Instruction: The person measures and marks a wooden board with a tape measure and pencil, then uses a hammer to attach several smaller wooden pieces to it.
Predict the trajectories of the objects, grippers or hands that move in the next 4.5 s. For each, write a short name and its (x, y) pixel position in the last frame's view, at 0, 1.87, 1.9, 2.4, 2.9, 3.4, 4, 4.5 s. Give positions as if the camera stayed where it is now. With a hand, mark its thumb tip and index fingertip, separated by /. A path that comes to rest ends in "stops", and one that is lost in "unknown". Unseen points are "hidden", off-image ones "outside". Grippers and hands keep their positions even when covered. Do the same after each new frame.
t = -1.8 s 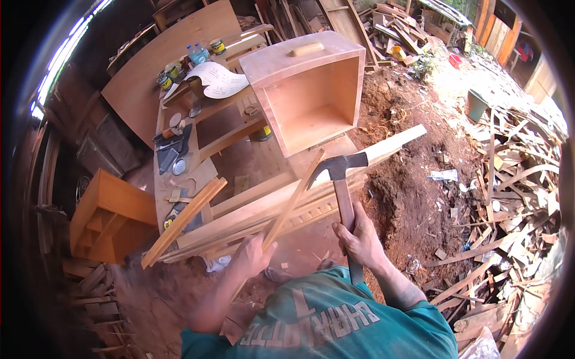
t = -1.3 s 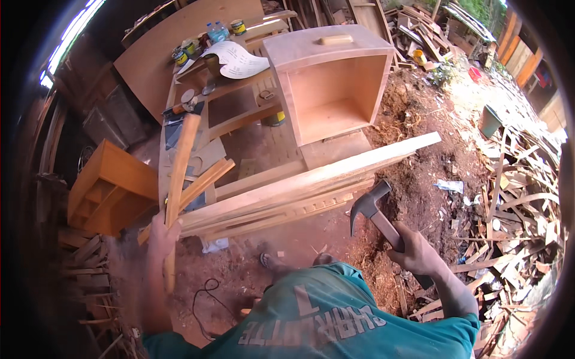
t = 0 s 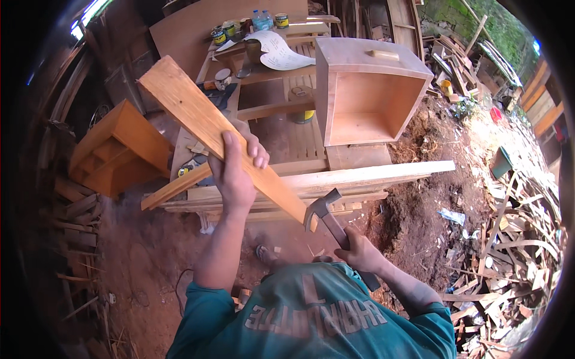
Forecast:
claw hammer: (334, 228) (231, 121) (229, 122) (208, 123) stops
single wooden board: (232, 148) (175, 203) (176, 203) (195, 185) (201, 179) (204, 180) (208, 182) (200, 185)
stack of wooden slats: (180, 186) (180, 186) (180, 186) (190, 183) (199, 180) (202, 181) (205, 182) (198, 179)
left hand: (225, 132)/(242, 127) (138, 222)/(149, 215) (139, 219)/(150, 212) (159, 203)/(168, 203) (165, 212)/(158, 192) (162, 208)/(159, 198) (161, 212)/(161, 203) (159, 208)/(154, 192)
right hand: (338, 249)/(344, 240) (239, 130)/(249, 127) (234, 128)/(243, 124) (219, 120)/(221, 113) (257, 161)/(244, 146) (257, 161)/(253, 151) (263, 163)/(260, 154) (256, 174)/(252, 160)

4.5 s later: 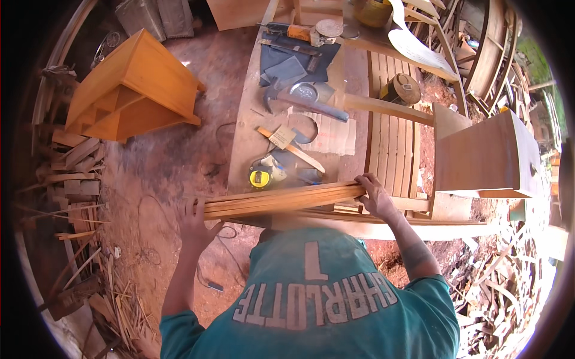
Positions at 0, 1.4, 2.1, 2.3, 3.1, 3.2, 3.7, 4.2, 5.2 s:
single wooden board: (284, 201) (279, 143) (278, 146) (280, 146) (277, 151) stops
stack of wooden slats: (284, 195) (280, 138) (280, 141) (281, 141) (278, 148) stops
left hand: (213, 221)/(204, 200) (233, 154)/(229, 134) (229, 155)/(225, 134) (225, 156)/(223, 134) (233, 162)/(239, 142) (233, 160)/(239, 141) (233, 158)/(239, 142) (238, 157)/(240, 144) (257, 180)/(253, 161)
right hand: (359, 198)/(358, 178) (358, 155)/(359, 134) (354, 156)/(355, 135) (358, 157)/(359, 135) (355, 160)/(355, 144) (356, 161)/(356, 146) (359, 161)/(355, 146) (359, 163)/(358, 149) (296, 175)/(293, 166)

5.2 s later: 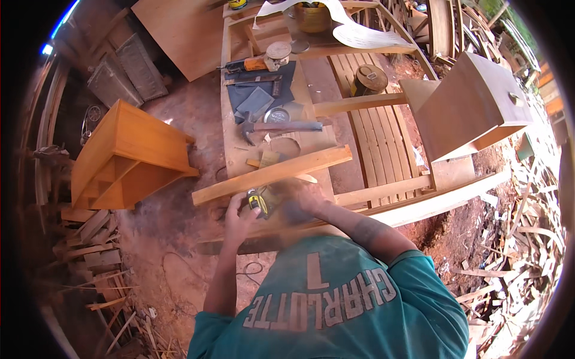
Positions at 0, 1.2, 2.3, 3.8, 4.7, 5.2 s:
yellow tape measure: (256, 203) (307, 241) (179, 203) (186, 202) stops
blue-capped marking pen: hidden (322, 213) (360, 134) (340, 148) (331, 153) (317, 140)
left hand: (257, 209)/(249, 193) (311, 244)/(305, 227) (190, 202)/(188, 202) (199, 201)/(195, 199) stops
right hand: (293, 195)/(289, 187) (319, 225)/(319, 227) (348, 150)/(353, 152) (349, 162)/(344, 145) (320, 147)/(314, 162) (319, 141)/(326, 137)

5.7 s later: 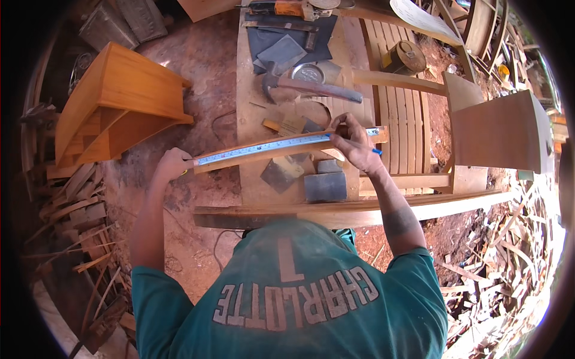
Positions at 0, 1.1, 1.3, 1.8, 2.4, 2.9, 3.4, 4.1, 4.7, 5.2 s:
blue-capped marking pen: (367, 147) (351, 143) (351, 144) (362, 136) (295, 146) (296, 152) (295, 152) (373, 109) (266, 134) (255, 130)
right hand: (330, 133)/(337, 132) (327, 135)/(341, 142) (327, 137)/(337, 140) (332, 131)/(338, 135) (265, 145)/(278, 147) (269, 149)/(277, 149) (269, 149)/(278, 149) (363, 109)/(363, 104) (273, 144)/(281, 143) (266, 144)/(270, 145)

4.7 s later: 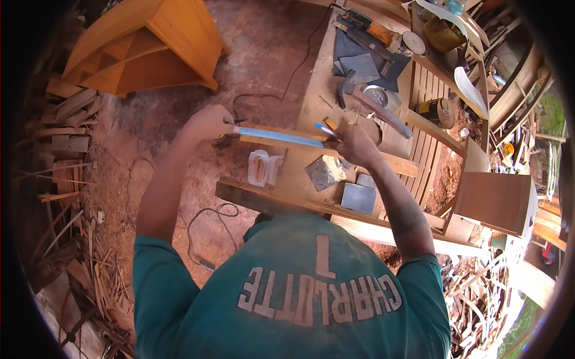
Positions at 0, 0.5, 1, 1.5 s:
blue-capped marking pen: (327, 131) (316, 123) (319, 119) (323, 120)
right hand: (331, 143)/(336, 145) (321, 140)/(322, 143) stops

